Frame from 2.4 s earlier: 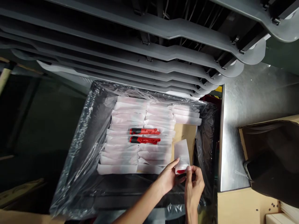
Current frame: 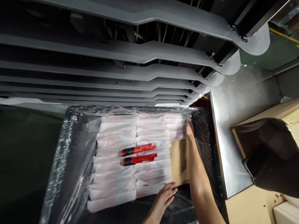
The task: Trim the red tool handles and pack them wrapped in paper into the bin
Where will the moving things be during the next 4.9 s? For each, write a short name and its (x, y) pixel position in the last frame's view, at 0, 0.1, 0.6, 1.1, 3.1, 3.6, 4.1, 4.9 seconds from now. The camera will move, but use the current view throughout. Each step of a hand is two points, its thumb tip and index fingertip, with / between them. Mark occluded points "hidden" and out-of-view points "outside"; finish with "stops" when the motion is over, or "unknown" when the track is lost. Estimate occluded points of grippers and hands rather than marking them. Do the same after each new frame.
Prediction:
white paper sleeve: (177, 134) (177, 134) (183, 134) stops
red and black tool handle: (139, 160) (139, 160) (139, 160) (139, 160) (200, 186) hidden hidden (202, 206)
white paper sleeve: hidden hidden hidden hidden (188, 173) (189, 155) (191, 161) (197, 181)
left hand: (172, 187)/(175, 185) (172, 188)/(174, 186) (179, 184)/(180, 180) (181, 188)/(182, 184) (190, 182)/(192, 183) (197, 168)/(195, 168) (199, 172)/(202, 173) (196, 182)/(204, 195)
right hand: (186, 120)/(188, 119) (185, 119)/(188, 118) (242, 145)/(236, 143) unknown

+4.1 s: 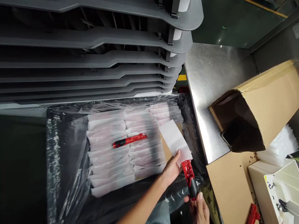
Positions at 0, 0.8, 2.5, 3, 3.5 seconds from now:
white paper sleeve: (176, 142) (177, 156) (163, 127) stops
left hand: (182, 149)/(186, 150) (180, 158)/(186, 166) (170, 168)/(172, 166) (174, 166)/(176, 163) (177, 164)/(178, 163)

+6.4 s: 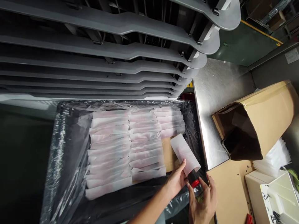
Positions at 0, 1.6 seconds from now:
white paper sleeve: (185, 154) (172, 140)
left hand: (187, 159)/(189, 164) (166, 139)/(170, 140)
right hand: (190, 182)/(199, 178) (176, 134)/(179, 132)

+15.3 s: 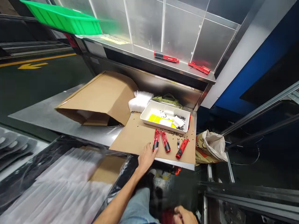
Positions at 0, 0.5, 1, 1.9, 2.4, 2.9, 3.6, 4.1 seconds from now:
red and black tool handle: (156, 141) (152, 141) (151, 129) (163, 117) stops
small metal clippers: (178, 143) (178, 143) (174, 142) (168, 129) stops
left hand: (156, 149)/(151, 144) (153, 144)/(147, 139) (145, 126)/(155, 131) (159, 113)/(167, 116) (160, 113)/(168, 115) (161, 111)/(169, 114) stops

